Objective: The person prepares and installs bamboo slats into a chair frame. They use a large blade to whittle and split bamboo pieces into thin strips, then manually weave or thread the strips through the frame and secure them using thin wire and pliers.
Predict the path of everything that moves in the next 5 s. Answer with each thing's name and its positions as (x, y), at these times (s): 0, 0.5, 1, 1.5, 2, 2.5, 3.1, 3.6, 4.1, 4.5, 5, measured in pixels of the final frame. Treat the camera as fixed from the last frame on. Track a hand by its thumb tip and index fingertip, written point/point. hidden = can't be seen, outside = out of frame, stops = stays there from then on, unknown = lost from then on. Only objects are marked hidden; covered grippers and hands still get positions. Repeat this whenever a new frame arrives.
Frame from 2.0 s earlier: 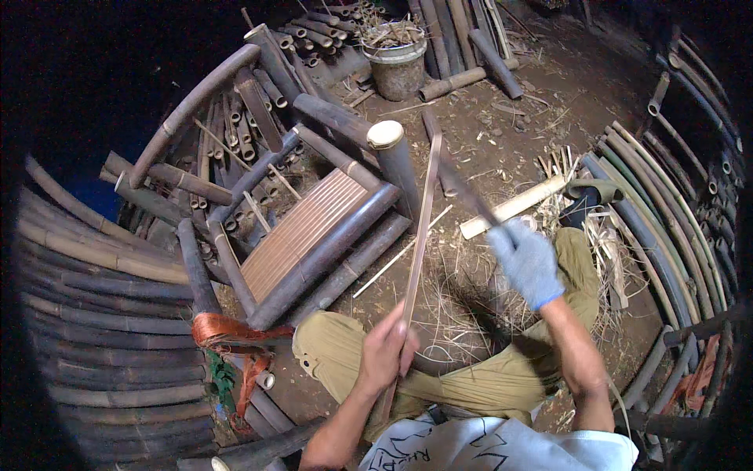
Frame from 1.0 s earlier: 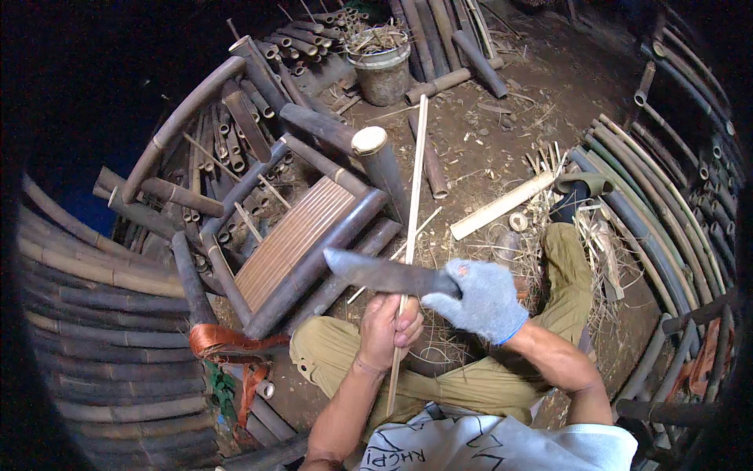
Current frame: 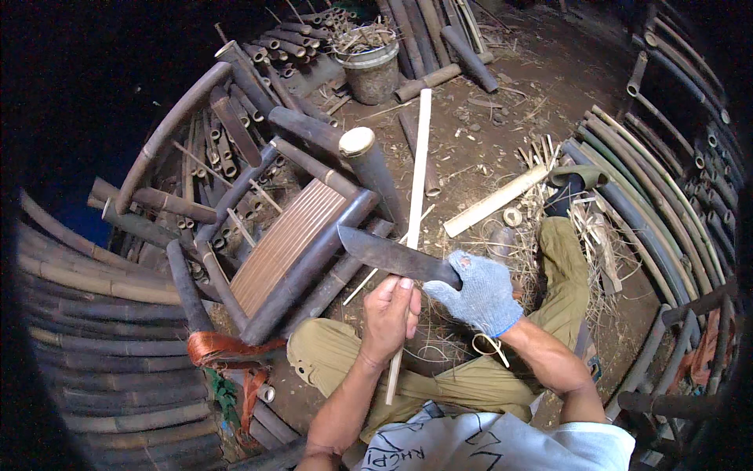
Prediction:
thin bamboo slat: (413, 235) (451, 288) (405, 306) (424, 244) (440, 278) (431, 280) (249, 286) (271, 219) (250, 215) (259, 217) (252, 214)
machete with wooden handle: (414, 264) (531, 171) (478, 210) (424, 272) (489, 167) (515, 176) (504, 200) (481, 270) (479, 269) (477, 262) (413, 260)
left hand: (406, 279)/(416, 267) (418, 357)/(425, 336) (434, 283)/(420, 255) (412, 303)/(418, 297) (401, 377)/(402, 356) (385, 376)/(384, 363) (264, 277)/(260, 268) (274, 210)/(279, 210) (248, 200)/(262, 204) (271, 197)/(269, 180) (264, 199)/(266, 180)
right hand: (427, 286)/(453, 272) (512, 177)/(519, 169) (445, 219)/(447, 233) (437, 293)/(463, 280) (499, 190)/(513, 204) (479, 194)/(471, 188) (514, 222)/(522, 230) (510, 289)/(520, 284) (505, 293)/(513, 285) (510, 295)/(527, 278) (483, 256)/(491, 234)

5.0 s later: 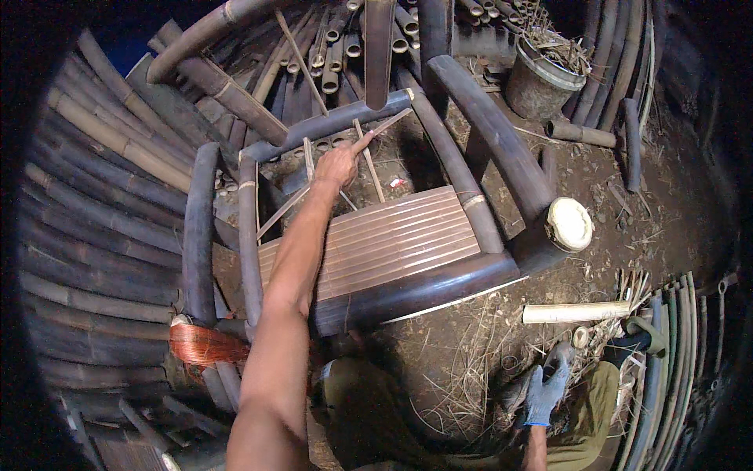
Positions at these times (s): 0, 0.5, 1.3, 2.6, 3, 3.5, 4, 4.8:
thin bamboo slat: (332, 166) (360, 206) (337, 213) stops
left hand: (355, 154)/(371, 132) (407, 201)/(395, 181) (357, 239)/(320, 201) (380, 194)/(382, 196) (385, 192)/(388, 201) (391, 210)/(394, 206) (387, 212)/(393, 203) (377, 203)/(367, 179)
right hand: (542, 370)/(563, 355) (557, 357)/(576, 338) (460, 222)/(454, 168) (399, 190)/(394, 173) (394, 190)/(404, 194) (420, 127)/(405, 143) (377, 223)/(393, 237) (435, 357)/(444, 342)

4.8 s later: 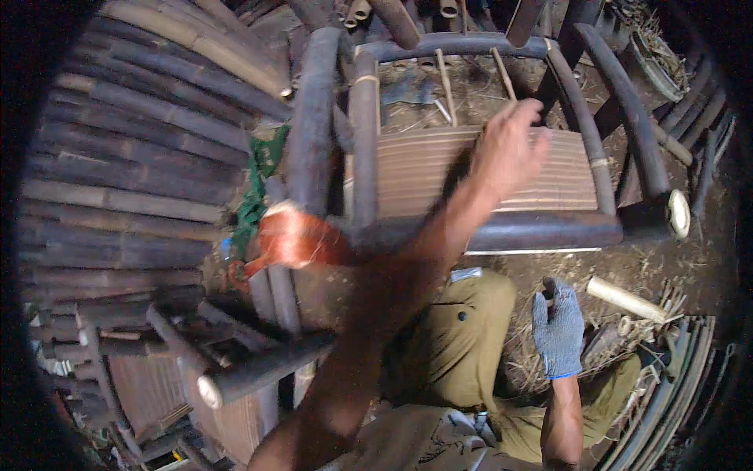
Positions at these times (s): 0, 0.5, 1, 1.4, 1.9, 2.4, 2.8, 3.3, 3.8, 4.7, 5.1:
coil of copper wire: (300, 239) (300, 239) (300, 239) (391, 420) (403, 276) stops
strand of thin copper wire: hidden hidden hidden hidden (647, 371) (670, 183) (565, 360) (528, 393) (514, 405) (548, 377) (539, 360)
left hand: (546, 131)/(536, 106) (335, 270)/(320, 260) (447, 409)/(443, 408) unknown
right hand: (541, 296)/(550, 284) (507, 360)/(512, 345) (486, 408)/(539, 359) (582, 435)/(581, 422) (658, 414)/(649, 414) (672, 421)/(666, 420) (660, 445)/(660, 447) (691, 395)/(700, 363) (539, 396)/(546, 381) (520, 419)/(526, 407) (507, 413)/(512, 401)

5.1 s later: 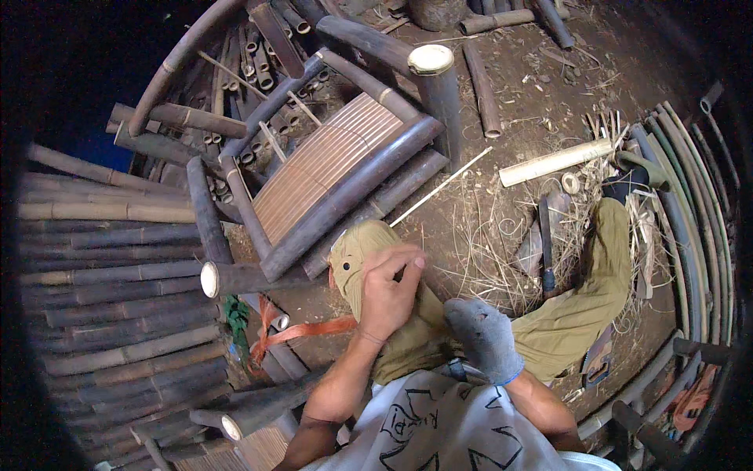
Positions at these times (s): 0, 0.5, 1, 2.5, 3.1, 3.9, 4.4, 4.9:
strand of thin copper wire: (428, 261) (413, 299) (386, 211) (402, 208) (312, 129) (268, 113) (422, 205) (429, 240)
left hand: (416, 258)/(420, 256) (392, 282)/(406, 285) (400, 241)/(418, 244) (403, 216)/(426, 213) (299, 136)/(327, 128) (257, 120)/(281, 102) (410, 192)/(417, 216) (420, 242)/(424, 266)
right hand: (457, 327)/(450, 313) (442, 334)/(435, 311) (436, 350)/(426, 330) (434, 308)/(432, 300) (472, 314)/(473, 314) (486, 317)/(490, 324) (469, 256)/(485, 177) (432, 240)/(429, 229)

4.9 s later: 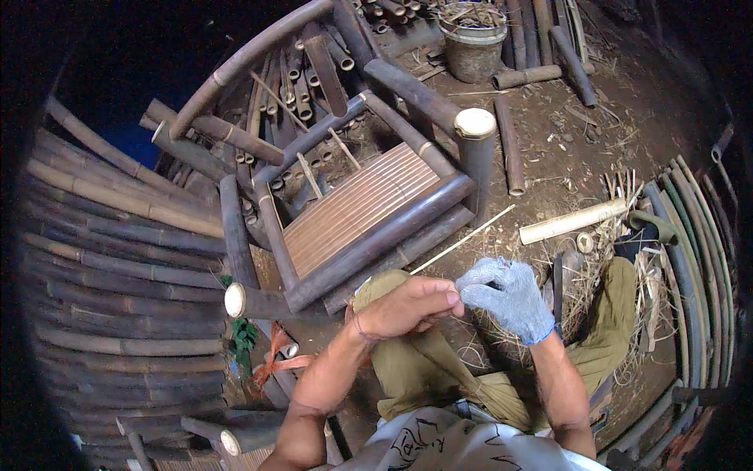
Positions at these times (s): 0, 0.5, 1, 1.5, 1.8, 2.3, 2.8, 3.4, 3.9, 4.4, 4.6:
strand of thin copper wire: (461, 294) (403, 237) (395, 208) (384, 195) (390, 202) (411, 198) (408, 187) (406, 192) stops
left hand: (454, 295)/(454, 317) (372, 265)/(378, 268) (369, 206)/(375, 209) (374, 194)/(370, 188) (368, 200)/(370, 196) (386, 209)/(393, 205) (400, 185)/(409, 196) (403, 191)/(411, 199) (396, 202)/(400, 206) (413, 208)/(409, 213) (410, 205)/(409, 210)
right hand: (464, 294)/(461, 284) (436, 216)/(441, 210) (410, 196)/(424, 195) (395, 196)/(401, 206) (414, 203)/(418, 202) (427, 189)/(437, 186) (410, 179)/(422, 184) (405, 191)/(420, 195) (413, 178)/(431, 181) (408, 194)/(426, 194) (401, 187)/(417, 194)

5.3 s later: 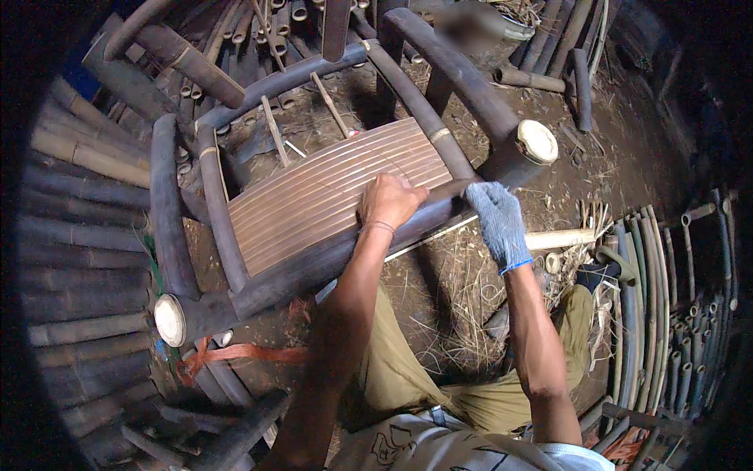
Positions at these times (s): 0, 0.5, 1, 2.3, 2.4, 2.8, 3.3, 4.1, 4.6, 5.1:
strand of thin copper wire: (445, 193) (403, 180) (391, 185) (382, 224) (390, 215) (380, 207) (381, 199) (390, 196) (396, 206) (389, 204)
left hand: (426, 187)/(407, 196) (399, 169)/(398, 181) (387, 180)/(390, 188) (382, 219)/(389, 215) (384, 219)/(390, 211) (373, 211)/(378, 208) (374, 203)/(374, 192) (370, 206)/(371, 205) (388, 217)/(389, 209) (379, 206)/(378, 199)
right hand: (472, 189)/(469, 197) (409, 191)/(412, 186) (420, 170)/(408, 169) (391, 231)/(394, 226) (391, 228)/(395, 224) (394, 208)/(390, 187) (387, 208)/(387, 198) (411, 193)/(416, 189) (403, 208)/(401, 199) (394, 210)/(397, 206)

